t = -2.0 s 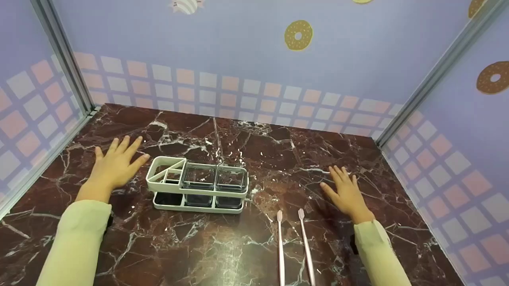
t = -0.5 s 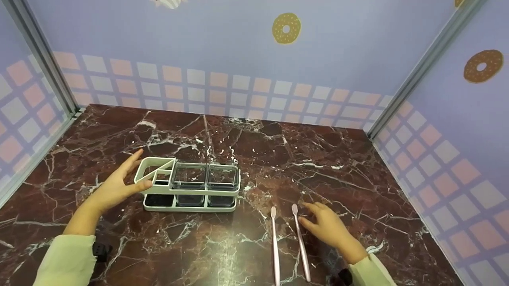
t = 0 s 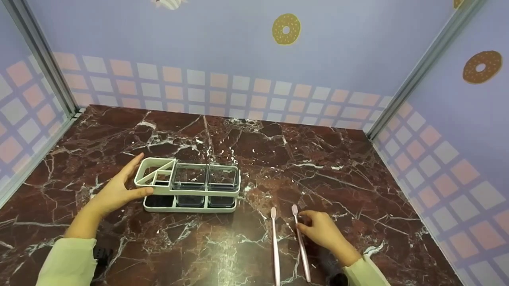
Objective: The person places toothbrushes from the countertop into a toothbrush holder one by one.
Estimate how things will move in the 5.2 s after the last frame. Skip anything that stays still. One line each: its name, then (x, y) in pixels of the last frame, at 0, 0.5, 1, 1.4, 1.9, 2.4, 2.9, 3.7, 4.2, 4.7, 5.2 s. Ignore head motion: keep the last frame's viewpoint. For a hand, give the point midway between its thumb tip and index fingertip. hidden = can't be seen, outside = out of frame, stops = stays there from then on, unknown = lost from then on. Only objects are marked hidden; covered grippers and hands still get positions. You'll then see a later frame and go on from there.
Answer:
pink toothbrush: (301, 242) (301, 242) (302, 243) (303, 244) (303, 238) (271, 182) (205, 140) (171, 146) (163, 161) (161, 167) (161, 171)
right hand: (295, 216) (293, 220) (294, 221) (294, 221) (294, 213) (264, 158) (204, 119) (169, 127) (158, 145) (151, 154) (153, 157)

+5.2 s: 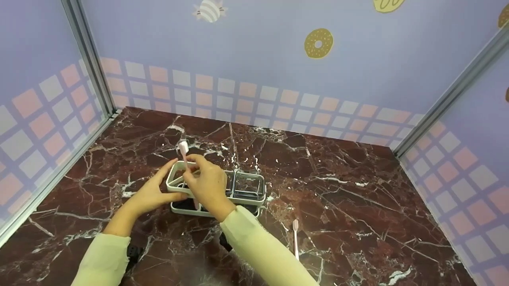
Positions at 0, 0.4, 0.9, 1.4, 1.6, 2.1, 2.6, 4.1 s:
right hand: (185, 161) (185, 161) (186, 161) (194, 159) (217, 157) (291, 201) (296, 235) (292, 226)

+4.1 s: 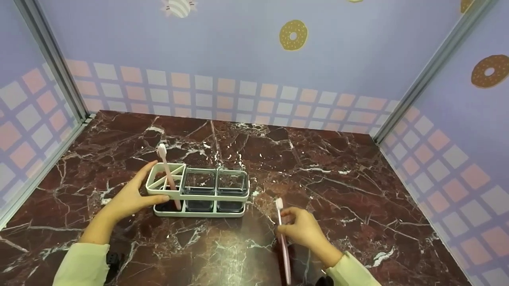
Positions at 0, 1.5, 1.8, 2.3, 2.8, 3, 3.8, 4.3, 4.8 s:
pink toothbrush: (284, 242) (192, 146) (188, 148) (182, 149) (179, 153) (174, 160) (173, 174) stops
right hand: (277, 219) (196, 125) (193, 128) (186, 132) (182, 142) (178, 149) (172, 166) (174, 168) (176, 170)

